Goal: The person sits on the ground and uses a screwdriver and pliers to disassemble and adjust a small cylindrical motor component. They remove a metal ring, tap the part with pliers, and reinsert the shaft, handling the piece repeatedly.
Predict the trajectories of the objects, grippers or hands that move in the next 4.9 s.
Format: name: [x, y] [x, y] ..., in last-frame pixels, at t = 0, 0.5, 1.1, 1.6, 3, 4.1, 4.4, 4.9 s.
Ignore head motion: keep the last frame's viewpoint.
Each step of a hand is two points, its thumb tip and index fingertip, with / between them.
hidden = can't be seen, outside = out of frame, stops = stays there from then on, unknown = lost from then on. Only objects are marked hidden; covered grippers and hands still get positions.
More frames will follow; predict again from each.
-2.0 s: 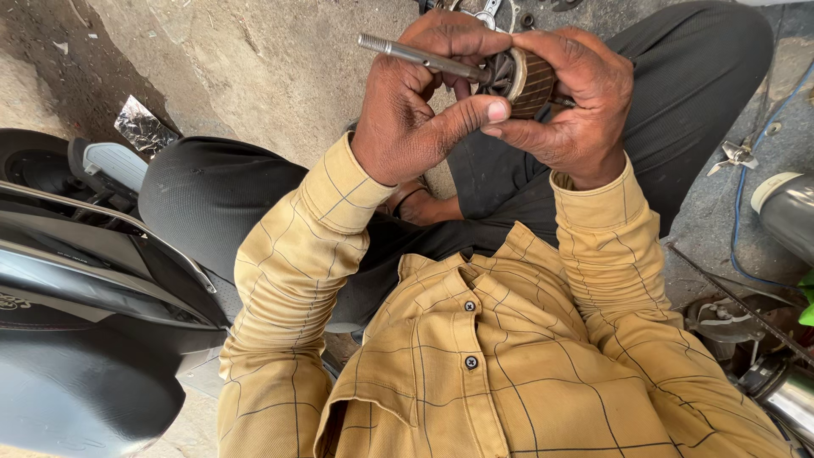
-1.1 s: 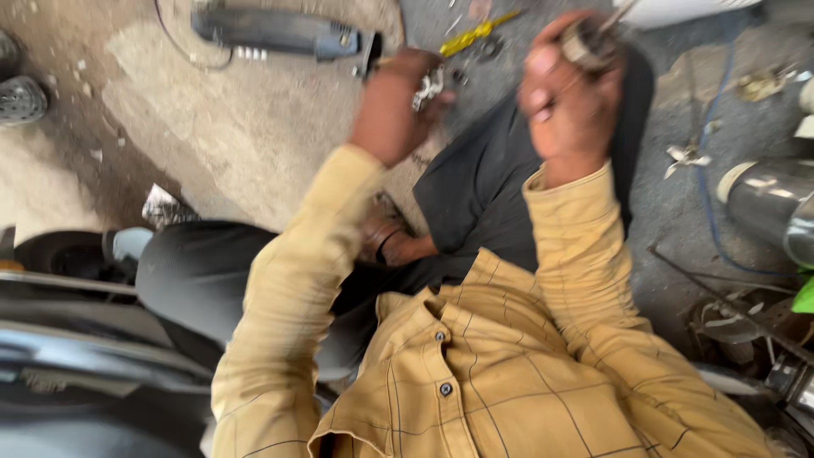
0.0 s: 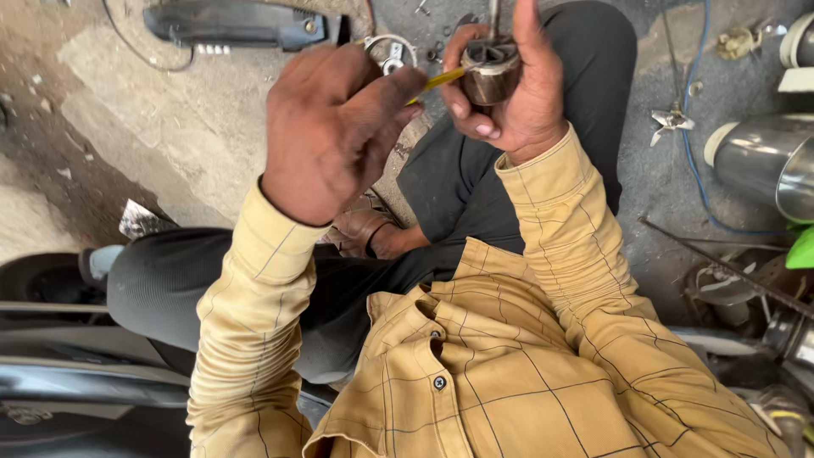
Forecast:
cylindrical motor rotor with shaft: [491, 71] [483, 73] [476, 65] [478, 66] [451, 74] [417, 64] [495, 42] [542, 15]
yellow screwdriver: [436, 81] [429, 81] [396, 66] [399, 76] [392, 81] [367, 69] [347, 37] outside
left hand: [421, 110]/[417, 76] [393, 114]/[412, 81] [385, 101]/[380, 62] [392, 100]/[380, 81] [391, 90]/[387, 83] [423, 77]/[414, 60] [378, 33]/[374, 19] outside
right hand: [540, 5]/[460, 80] [525, 23]/[455, 80] [519, 25]/[466, 56] [526, 29]/[482, 56] [468, 56]/[450, 67] [402, 107]/[413, 57] [442, 59]/[468, 36] [502, 18]/outside

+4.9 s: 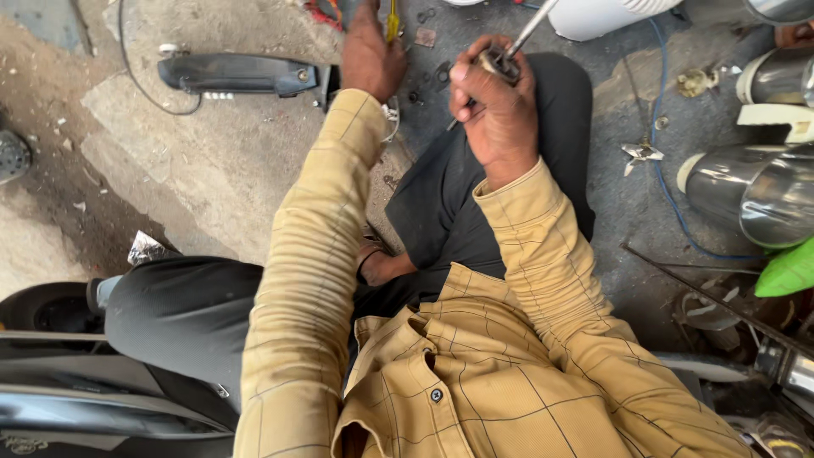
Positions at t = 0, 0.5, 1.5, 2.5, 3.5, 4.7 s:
cylindrical motor rotor with shaft: [496, 66] [455, 89] [433, 109] outside hidden [392, 111]
yellow screwdriver: [393, 22] [410, 36] stops
red-handled pliers: hidden hidden hidden outside outside [241, 109]
left hand: [393, 33]/outside [320, 130]/[312, 108] [429, 133]/[436, 143] [389, 148]/[376, 138] [389, 142]/[377, 124] [251, 134]/[226, 89]
right hand: [462, 70]/[478, 51] [487, 53]/[438, 91] [439, 104]/[418, 97] outside outside [370, 120]/[378, 102]

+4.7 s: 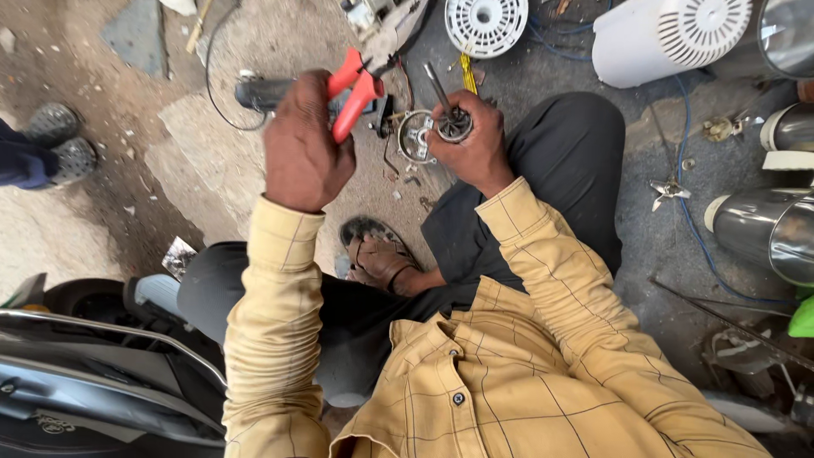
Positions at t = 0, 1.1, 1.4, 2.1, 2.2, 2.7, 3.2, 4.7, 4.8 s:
cylindrical motor rotor with shaft: [452, 123] [472, 104] [475, 91] [484, 72] [490, 98] [486, 75] [478, 90] hidden [501, 90]
red-handled pliers: [361, 79] [290, 80] [423, 162] [451, 123] [437, 181] [444, 129] [443, 187] [442, 125] [450, 210]
left hand: [331, 124]/[323, 80] [322, 115]/[298, 76] [416, 197]/[390, 164] [423, 188]/[405, 155] [430, 177]/[398, 160] [417, 183]/[400, 153] [429, 196]/[416, 161] [422, 169]/[408, 150] [432, 179]/[409, 165]
right hand: [430, 129]/[441, 114] [476, 72]/[453, 95] [515, 41]/[466, 73] [502, 49]/[473, 67] [507, 47]/[478, 66] [505, 46]/[474, 68] [504, 53]/[479, 79] [506, 50]/[479, 64] [514, 38]/[486, 56]

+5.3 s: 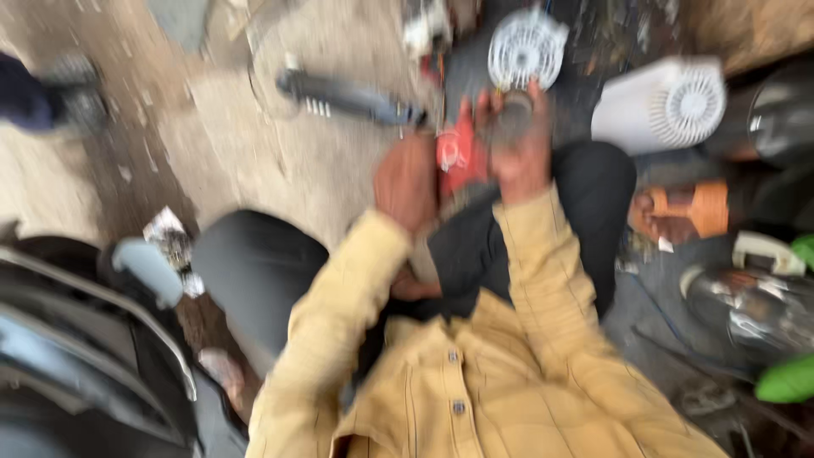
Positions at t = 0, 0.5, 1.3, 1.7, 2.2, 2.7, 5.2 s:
cylindrical motor rotor with shaft: [515, 108] [527, 99] [549, 82] [529, 94] [531, 100] [534, 96] [467, 138]
red-handled pliers: [471, 146] [491, 113] [402, 91] [394, 93] [417, 101] [436, 113] [483, 174]
left hand: [445, 161]/[432, 145] [442, 153]/[440, 131] [410, 137]/[386, 106] [431, 158]/[413, 130] [438, 163]/[424, 140] [441, 173]/[430, 145] [479, 148]/[467, 140]
right hand: [533, 61]/[505, 80] [537, 69]/[506, 87] [569, 58]/[540, 77] [497, 112]/[519, 83] [525, 91]/[510, 91] [505, 93]/[530, 76] [492, 137]/[494, 136]

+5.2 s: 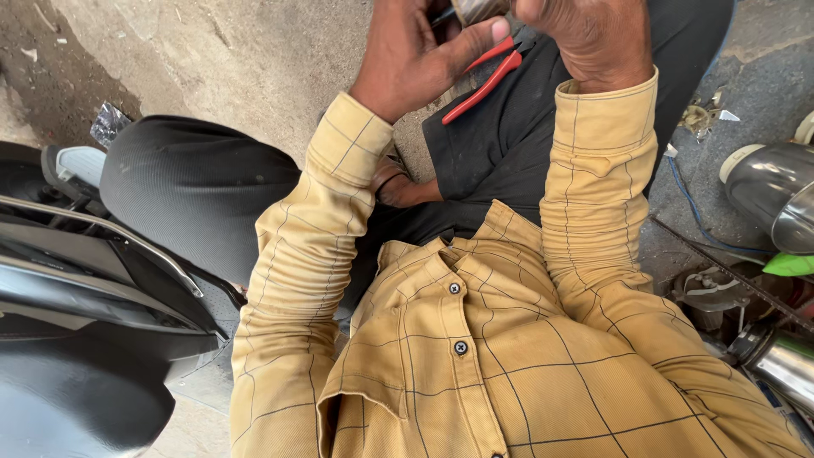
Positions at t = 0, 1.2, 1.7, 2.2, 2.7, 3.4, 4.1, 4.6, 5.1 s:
cylindrical motor rotor with shaft: [481, 9] outside outside outside outside outside outside outside outside
red-handled pliers: [499, 64] [499, 64] [503, 74] [470, 75] outside [476, 18] outside outside outside
left hand: [498, 27]/[480, 11] [462, 3]/outside [474, 103]/[475, 86] [435, 128]/[457, 93] [478, 98]/[491, 52] [457, 120]/[480, 34] [420, 69]/outside [422, 55]/[421, 1] [398, 53]/[396, 19]
right hand: [520, 7]/[523, 4] outside unknown

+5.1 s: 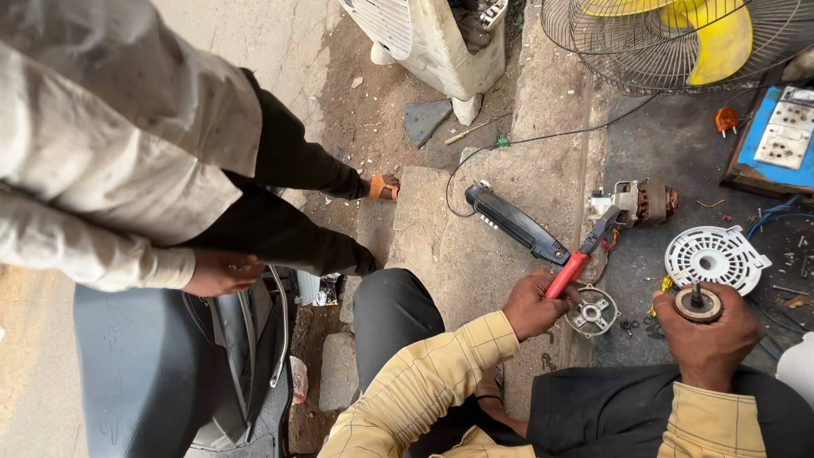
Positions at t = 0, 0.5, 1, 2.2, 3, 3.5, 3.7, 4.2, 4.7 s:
cylindrical motor rotor with shaft: [697, 304] [696, 295] [701, 301] [685, 308] [678, 309] [686, 309] [665, 302] [696, 329] [671, 304]
red-handled pliers: [580, 258] [591, 256] [644, 268] [640, 281] [642, 282] [657, 271] [605, 284] [661, 299] [591, 267]
left hand: [568, 307]/[579, 292] [582, 313]/[599, 266] [600, 322]/[616, 317] [588, 313]/[613, 297] [589, 315]/[604, 302] [596, 298]/[627, 279] [590, 316]/[617, 305] [597, 319]/[624, 311] [584, 309]/[606, 298]
right hand: [661, 295]/[692, 295] [656, 289]/[687, 289] [671, 288]/[707, 289] [662, 300]/[688, 296] [652, 299]/[678, 295] [657, 288]/[685, 285] [645, 294]/[672, 297] [661, 300]/[691, 301] [652, 292]/[674, 303]

